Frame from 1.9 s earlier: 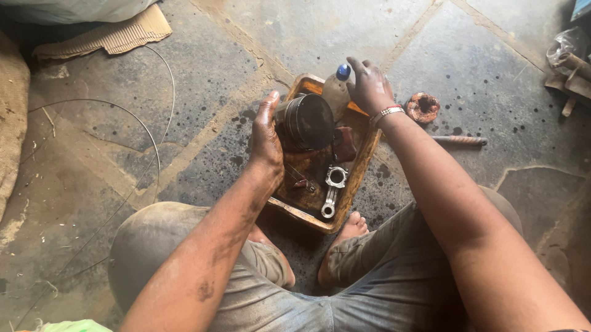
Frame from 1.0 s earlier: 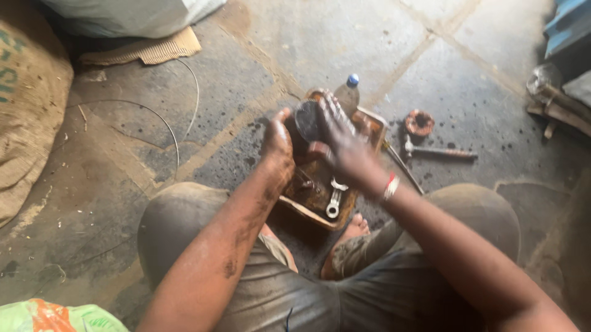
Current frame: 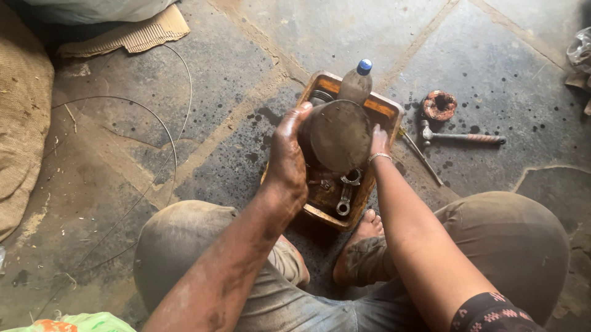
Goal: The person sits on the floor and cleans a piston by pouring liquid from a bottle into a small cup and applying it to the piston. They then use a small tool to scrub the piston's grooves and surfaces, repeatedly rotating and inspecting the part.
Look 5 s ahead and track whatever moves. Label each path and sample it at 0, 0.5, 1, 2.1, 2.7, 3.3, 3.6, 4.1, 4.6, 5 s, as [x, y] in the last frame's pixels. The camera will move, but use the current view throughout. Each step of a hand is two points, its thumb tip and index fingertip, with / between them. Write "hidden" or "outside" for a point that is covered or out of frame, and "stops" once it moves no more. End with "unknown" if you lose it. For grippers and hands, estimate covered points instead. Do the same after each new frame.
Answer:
dark metal piston: [336, 136] [337, 139] [336, 144] [316, 146] [303, 138] [306, 137] [301, 133] [308, 135] [325, 141] [316, 141]
dark reddish sandpaper sheet: hidden hidden hidden [332, 189] [312, 156] [311, 154] [309, 157] [311, 162] [343, 152] [337, 160]
left hand: [301, 107]/[327, 110] [304, 110]/[326, 114] [305, 113]/[324, 115] [278, 130]/[303, 130] [267, 116]/[273, 118] [276, 111]/[285, 123] [275, 111]/[282, 115] [295, 114]/[296, 118] [318, 125]/[313, 119] [299, 117]/[309, 113]
right hand: [373, 120]/[369, 128] [346, 130]/[342, 135] [342, 143]/[340, 144] [343, 155]/[327, 144] [327, 152]/[307, 138] [325, 142]/[308, 133] [330, 138]/[306, 127] [331, 151]/[308, 137] [353, 130]/[347, 114] [343, 149]/[328, 137]

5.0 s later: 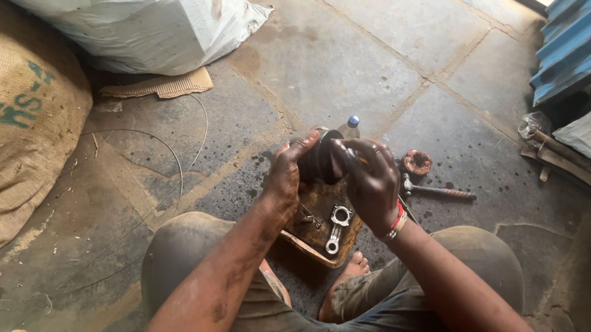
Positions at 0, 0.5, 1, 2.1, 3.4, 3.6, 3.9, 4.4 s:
dark reddish sandpaper sheet: [338, 160] [332, 167] [332, 173] [336, 161] [330, 163] [325, 170] [323, 170] [366, 151]
left hand: [310, 135]/[316, 136] [309, 138]/[323, 141] [313, 139]/[327, 144] [305, 138]/[316, 141] [305, 134]/[318, 138] [304, 134]/[314, 140] [305, 133]/[310, 137] [302, 131]/[310, 136]
right hand: [342, 162]/[330, 151] [339, 159]/[334, 150] [339, 164]/[332, 151] [330, 159]/[328, 148] [329, 164]/[330, 154] [327, 166]/[328, 155] [323, 163]/[325, 154] [368, 146]/[364, 127]

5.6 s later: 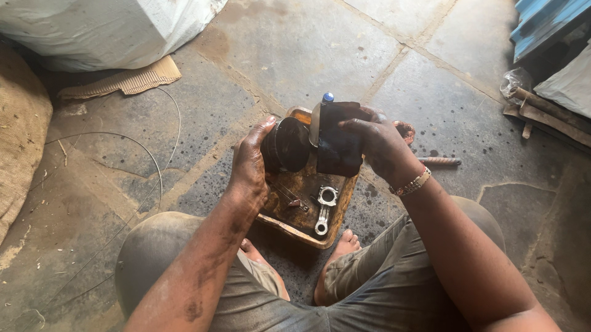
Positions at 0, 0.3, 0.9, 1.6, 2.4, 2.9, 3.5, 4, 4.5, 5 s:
dark metal piston: [285, 146] [285, 146] [279, 143] [290, 149] [281, 140] [289, 146] [293, 147] [282, 133] [288, 140] [294, 140]
dark reddish sandpaper sheet: [339, 138] [338, 140] [304, 139] [306, 148] [300, 159] [315, 147] [328, 148] [338, 162] [329, 138] [317, 105]
left hand: [268, 121]/[280, 127] [268, 120]/[281, 126] [254, 119]/[266, 123] [267, 122]/[278, 122] [288, 126]/[287, 130] [291, 126]/[290, 132] [279, 125]/[283, 132] [270, 115]/[282, 124] [279, 114]/[293, 121] [262, 115]/[282, 116]
right hand: [345, 124]/[337, 111] [342, 126]/[332, 114] [305, 140]/[296, 137] [304, 151]/[294, 141] [309, 145]/[298, 133] [310, 152]/[312, 152] [329, 144]/[327, 138] [347, 150]/[359, 144] [289, 193]/[289, 186] [297, 120]/[299, 114]

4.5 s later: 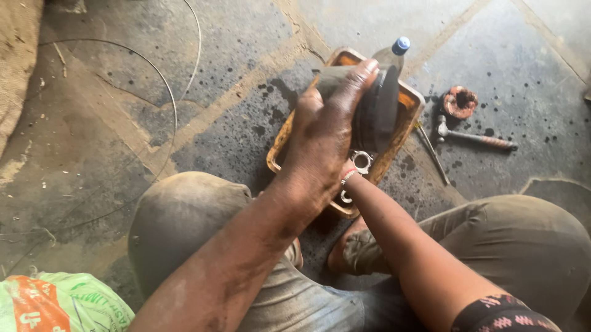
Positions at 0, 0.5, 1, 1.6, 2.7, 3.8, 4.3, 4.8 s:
dark metal piston: [364, 106] [375, 108] [415, 136] [371, 111] [363, 142] [360, 140] [363, 143] [368, 139]
dark reddish sandpaper sheet: [376, 99] [382, 57] [450, 151] [381, 122] [381, 151] [366, 138] [369, 141] [375, 139]
left hand: [367, 69]/[370, 79] [345, 67]/[360, 70] [437, 152]/[426, 139] [382, 102]/[375, 98] [381, 110]/[380, 123] [356, 99]/[358, 122] [363, 101]/[361, 120] [374, 101]/[365, 109]
right hand: [313, 153]/[312, 145] [352, 73]/[353, 65] [459, 157]/[446, 150] [398, 129]/[385, 114] [383, 146]/[366, 111] [365, 115]/[353, 103] [375, 115]/[357, 97] [383, 113]/[366, 98]

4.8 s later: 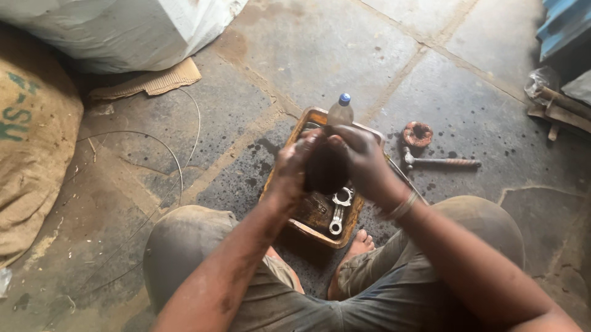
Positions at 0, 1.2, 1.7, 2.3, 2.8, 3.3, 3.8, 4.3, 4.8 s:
dark metal piston: [321, 167] [328, 175] [328, 175] [327, 173] [321, 158] [309, 144] [318, 154] [307, 147] [311, 147]
dark reddish sandpaper sheet: [327, 166] [333, 177] [333, 176] [325, 184] [345, 179] [345, 179] [345, 179] hidden hidden
small torn piece of sandpaper: hidden hidden hidden hidden [353, 126] [349, 145] [330, 152] [314, 167] [316, 160]
left hand: [314, 137]/[320, 145] [318, 140]/[325, 150] [318, 142]/[327, 148] [318, 140]/[326, 145] [304, 130]/[316, 144] [285, 121]/[299, 127] [307, 133]/[309, 141] [290, 129]/[301, 137] [302, 131]/[310, 139]
right hand: [329, 146]/[317, 138] [321, 161]/[314, 144] [329, 162]/[318, 141] [332, 180]/[318, 136] [348, 131]/[344, 125] [351, 152]/[364, 161] [334, 154]/[340, 147] [317, 177]/[318, 168] [325, 158]/[325, 153]

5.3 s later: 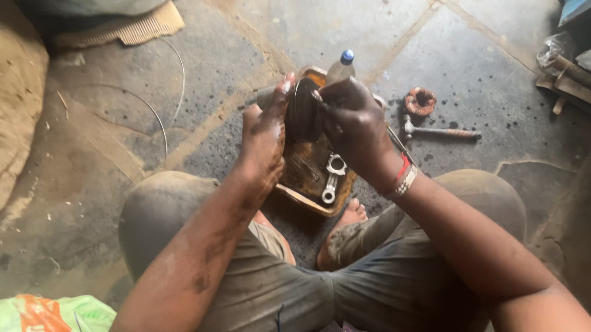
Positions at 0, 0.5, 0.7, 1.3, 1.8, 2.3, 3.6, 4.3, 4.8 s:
dark metal piston: [300, 111] [297, 114] [299, 125] [295, 114] [309, 125] [313, 118] [303, 128] [307, 130] [302, 126]
small torn piece of sandpaper: [317, 96] [298, 121] [308, 113] [301, 120] [314, 98] [320, 98] [310, 141] [331, 120] [336, 109]
left hand: [284, 81]/[297, 93] [282, 90]/[298, 114] [284, 94]/[302, 115] [289, 91]/[300, 112] [296, 94]/[311, 110] [299, 91]/[310, 113] [271, 86]/[298, 91] [289, 102]/[309, 99] [303, 118]/[299, 98]
right hand: [316, 121]/[311, 117] [307, 119]/[303, 116] [311, 120]/[306, 118] [310, 123]/[307, 122] [316, 115]/[312, 110] [331, 114]/[319, 105] [318, 133]/[314, 132] [321, 145]/[324, 140] [332, 133]/[336, 131]

